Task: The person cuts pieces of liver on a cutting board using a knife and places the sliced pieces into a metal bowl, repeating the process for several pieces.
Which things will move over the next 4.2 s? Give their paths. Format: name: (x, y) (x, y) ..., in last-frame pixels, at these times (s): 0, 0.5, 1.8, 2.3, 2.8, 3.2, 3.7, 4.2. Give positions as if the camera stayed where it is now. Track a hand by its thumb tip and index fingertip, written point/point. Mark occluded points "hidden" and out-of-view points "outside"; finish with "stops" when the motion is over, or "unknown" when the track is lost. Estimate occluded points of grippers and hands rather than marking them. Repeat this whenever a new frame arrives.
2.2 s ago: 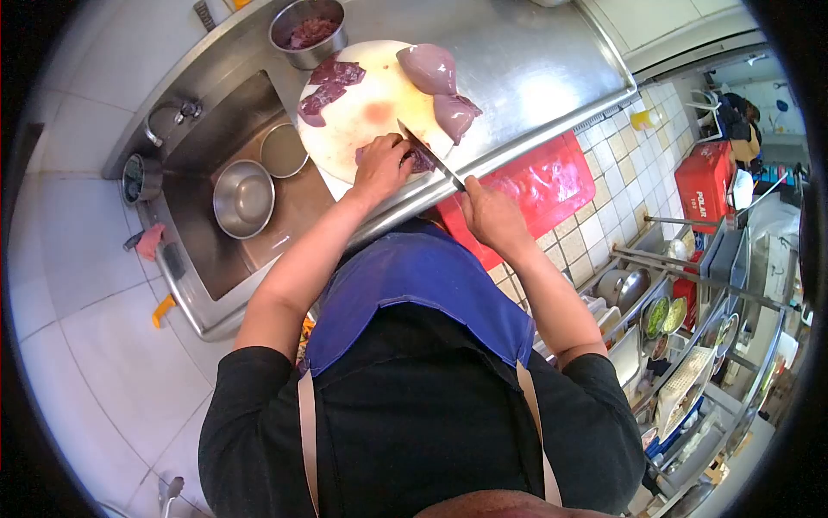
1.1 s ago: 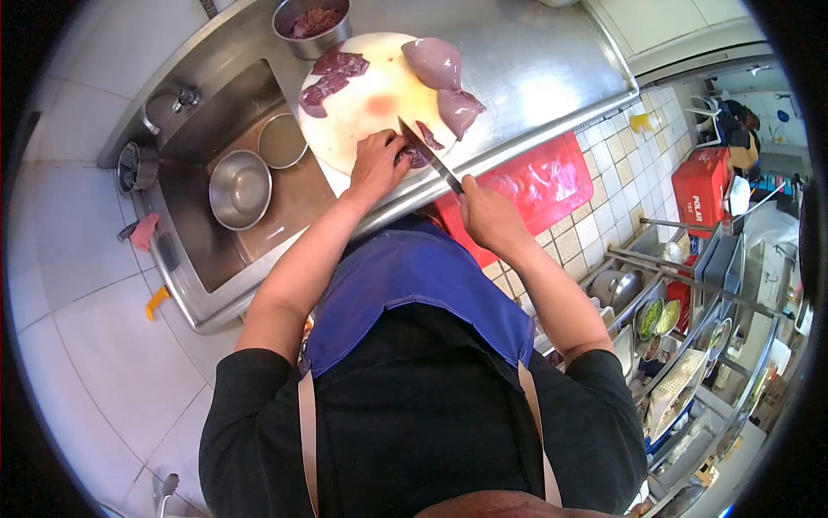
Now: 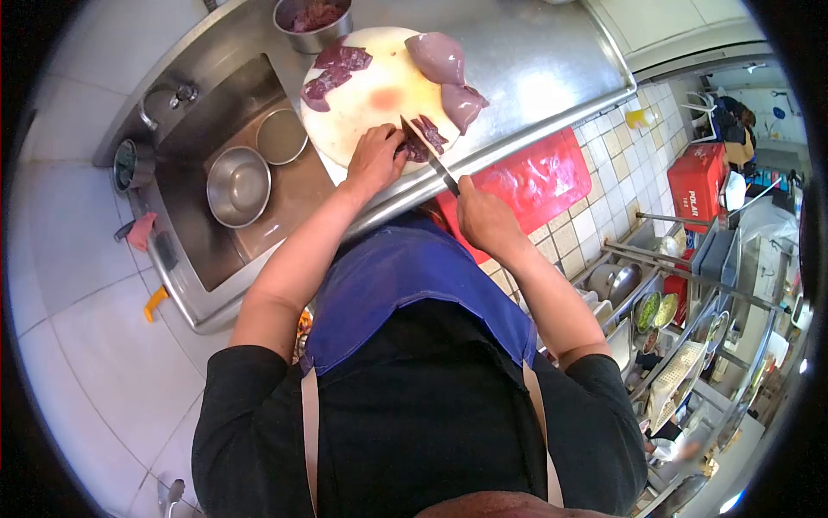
steel cleaver: (428, 152) (413, 119) (418, 147) (410, 151) (398, 135) (413, 149) (406, 157) (396, 146)
strip of raw liver: (409, 146) (400, 149) (393, 151) (390, 152) (389, 151) stops
left hand: (405, 151)/(403, 132) (396, 152)/(397, 134) (391, 157)/(392, 133) (391, 155)/(386, 134) (392, 156)/(388, 134) (391, 157)/(388, 136) (387, 157)/(379, 137) (384, 158)/(380, 138)
right hand: (465, 197)/(468, 191) (447, 161)/(449, 155) (458, 188)/(459, 183) (447, 189)/(450, 185) (433, 171)/(435, 165) (449, 182)/(452, 176) (441, 195)/(446, 188) (431, 183)/(435, 177)

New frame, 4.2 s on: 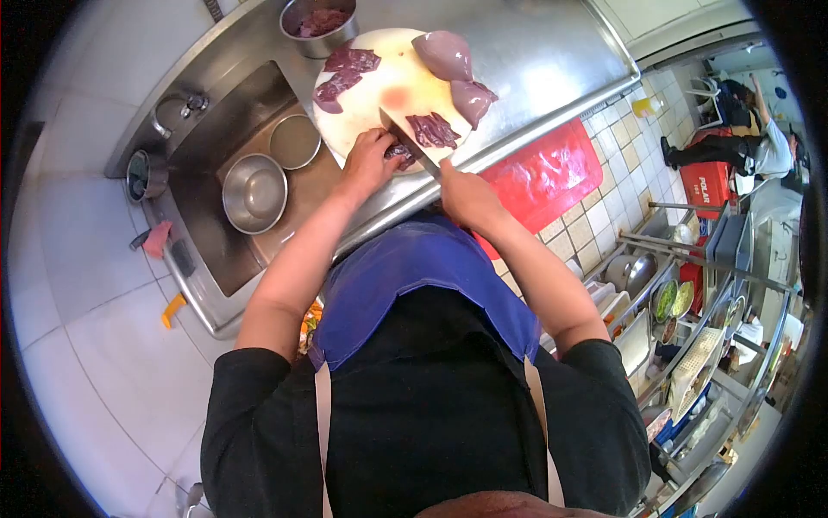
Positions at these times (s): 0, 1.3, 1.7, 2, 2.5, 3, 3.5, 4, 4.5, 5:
steel cleaver: (410, 142) (409, 121) (412, 163) (398, 140) (447, 113) (496, 155) (491, 166) (475, 159) (473, 162) (471, 164)
strip of raw liver: (399, 153) (395, 156) (422, 133) (426, 131) (414, 133) (442, 134) (419, 143) (424, 125) (402, 95) (325, 9)
left hand: (399, 156)/(394, 137) (387, 154)/(387, 142) (383, 152)/(387, 140) (383, 154)/(385, 142) (382, 155)/(384, 147) (432, 138)/(456, 118) (408, 149)/(415, 139) (421, 128)/(428, 119) (407, 101)/(408, 93) outside
right hand: (447, 177)/(450, 171) (438, 156)/(442, 152) (439, 200)/(445, 193) (419, 174)/(428, 166) (465, 156)/(474, 149) (504, 197)/(509, 191) (499, 206)/(503, 203) (487, 199)/(493, 195) (486, 200)/(490, 192) (481, 202)/(486, 192)

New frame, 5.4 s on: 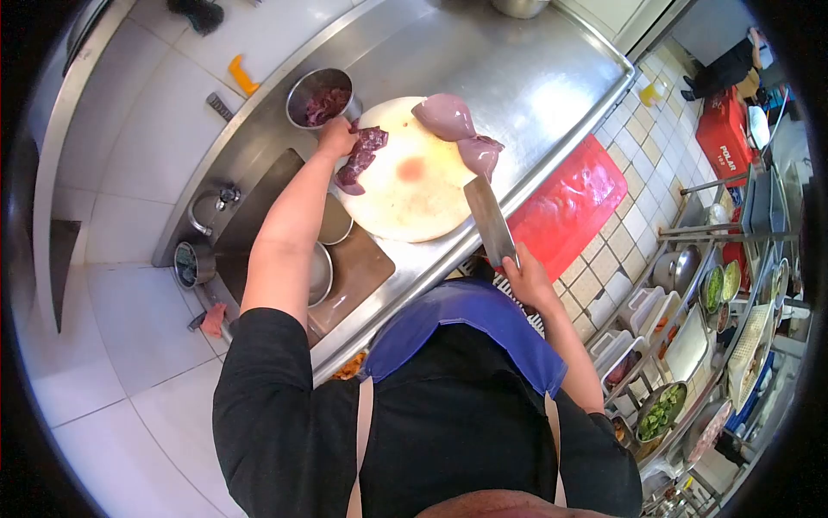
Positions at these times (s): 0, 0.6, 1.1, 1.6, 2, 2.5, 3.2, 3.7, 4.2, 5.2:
steel cleaver: (490, 224) (491, 223) (491, 223) (480, 223) (490, 211) (480, 211) (443, 206) (443, 209) (439, 201) (438, 201)
strip of raw liver: (367, 137) (365, 139) (384, 132) (427, 207) (445, 197) (410, 202) (419, 201) (420, 201) (419, 204) (408, 212)
left hand: (360, 137)/(347, 126) (351, 132)/(348, 134) (385, 116)/(379, 121) (409, 203)/(400, 209) (445, 181)/(434, 188) (385, 197)/(380, 202) (415, 203)/(416, 193) (427, 204)/(426, 197) (414, 211)/(414, 201) (401, 209)/(402, 198)
right hand: (507, 258)/(513, 244) (506, 259)/(513, 249) (506, 258)/(511, 251) (501, 259)/(504, 253) (504, 250)/(506, 247) (502, 244)/(505, 239) (480, 233)/(482, 228) (490, 239)/(487, 231) (479, 235)/(480, 229) (476, 237)/(477, 230)

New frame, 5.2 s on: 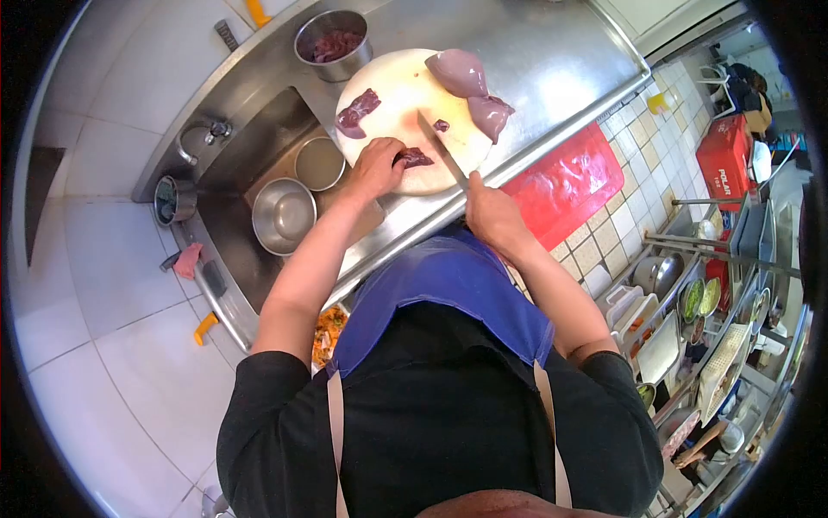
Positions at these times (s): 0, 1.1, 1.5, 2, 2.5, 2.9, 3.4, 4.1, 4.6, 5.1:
steel cleaver: (442, 150) (434, 157) (436, 155) (451, 166) (437, 159) (436, 163) (449, 170) (428, 169) (431, 170) (467, 143)
strip of raw liver: (409, 158) (424, 164) (431, 155) (427, 162) (423, 164) (422, 165) (422, 167) (420, 168) (430, 153) (436, 142)
left hand: (401, 155)/(404, 144) (422, 172)/(425, 158) (426, 162)/(425, 149) (429, 167)/(428, 156) (417, 165)/(418, 155) (421, 162)/(419, 155) (420, 164)/(419, 155) (411, 165)/(410, 156) (411, 172)/(410, 167) (413, 177)/(413, 171)
right hand: (477, 192)/(478, 186) (468, 194)/(467, 184) (473, 192)/(472, 185) (488, 196)/(489, 190) (471, 195)/(472, 189) (467, 197)/(471, 192) (481, 206)/(484, 198) (459, 208)/(460, 202) (464, 207)/(465, 199) (488, 186)/(495, 182)

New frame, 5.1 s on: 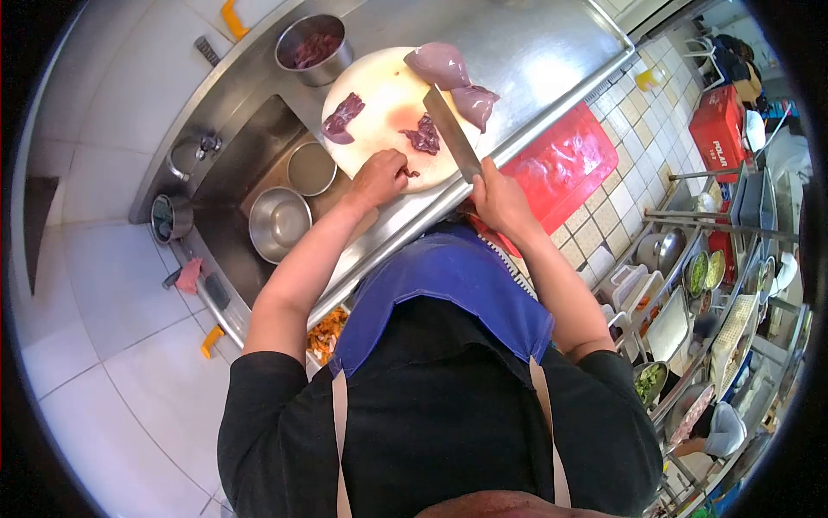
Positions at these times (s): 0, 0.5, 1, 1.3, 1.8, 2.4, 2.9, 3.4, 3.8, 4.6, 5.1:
steel cleaver: (453, 133) (476, 161) (475, 159) (475, 159) (475, 159) (471, 161) (417, 153) (419, 157) (415, 157) (413, 146) (413, 170)
strip of raw liver: (423, 136) (432, 133) (391, 128) (317, 35) hidden hidden hidden hidden hidden hidden hidden
strip of raw liver: (342, 118) (342, 118) (342, 118) (342, 118) (346, 115) (413, 161) (408, 163) (408, 162) (409, 164) (397, 167) (396, 167)
left hand: (402, 172)/(402, 167) (432, 135)/(438, 121) (394, 132)/(396, 131) (318, 41)/(319, 23) (350, 130)/(336, 125) (404, 162)/(405, 161) (403, 165)/(404, 153) (404, 165)/(404, 154) (402, 168)/(401, 155) (394, 167)/(395, 155) (393, 167)/(392, 157)
right hand: (477, 174)/(484, 170) (496, 197)/(502, 194) (494, 197)/(500, 194) (494, 196)/(501, 194) (493, 196)/(500, 192) (493, 196)/(496, 189) (456, 190)/(459, 185) (459, 199)/(458, 191) (457, 195)/(457, 187) (450, 182)/(452, 176) (454, 211)/(453, 201)

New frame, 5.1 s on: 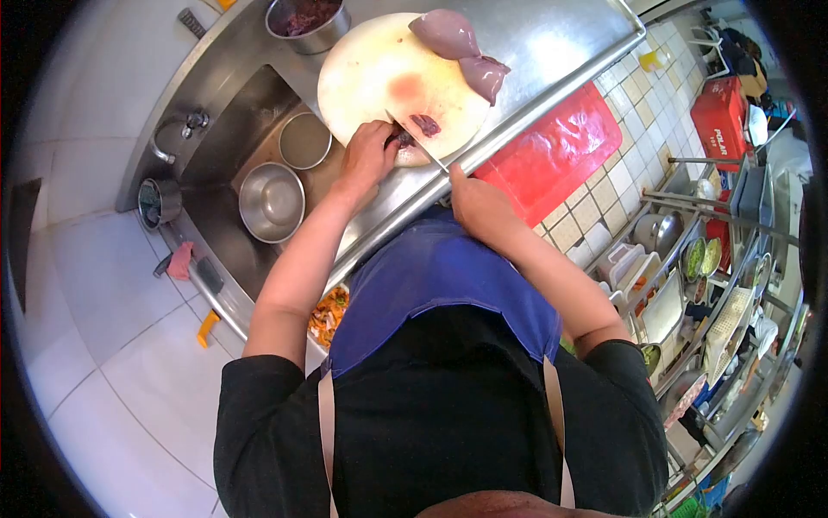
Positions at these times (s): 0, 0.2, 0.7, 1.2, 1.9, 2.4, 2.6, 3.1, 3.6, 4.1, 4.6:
steel cleaver: (419, 144) (411, 126) (418, 148) (417, 138) (397, 140) (413, 127) (411, 132) (399, 149) (416, 142) (407, 142) (410, 146)
strip of raw liver: (401, 140) (397, 142) (396, 140) (393, 145) (387, 141) (384, 146) (379, 143) (380, 141) (373, 146) (392, 146) (395, 146)
left hand: (396, 140)/(395, 129) (396, 140)/(395, 128) (391, 142)/(392, 130) (390, 143)/(392, 132) (385, 144)/(383, 133) (386, 145)/(386, 136) (379, 148)/(380, 136) (381, 147)/(379, 139) (377, 142)/(374, 133) (385, 150)/(384, 139) (395, 153)/(395, 144)
right hand: (463, 188)/(462, 178) (454, 164)/(453, 155) (456, 188)/(459, 179) (455, 171)/(458, 164) (439, 175)/(441, 169) (445, 165)/(450, 159) (447, 171)/(454, 163) (441, 186)/(442, 179) (453, 177)/(458, 171) (444, 180)/(449, 172) (449, 185)/(451, 177)

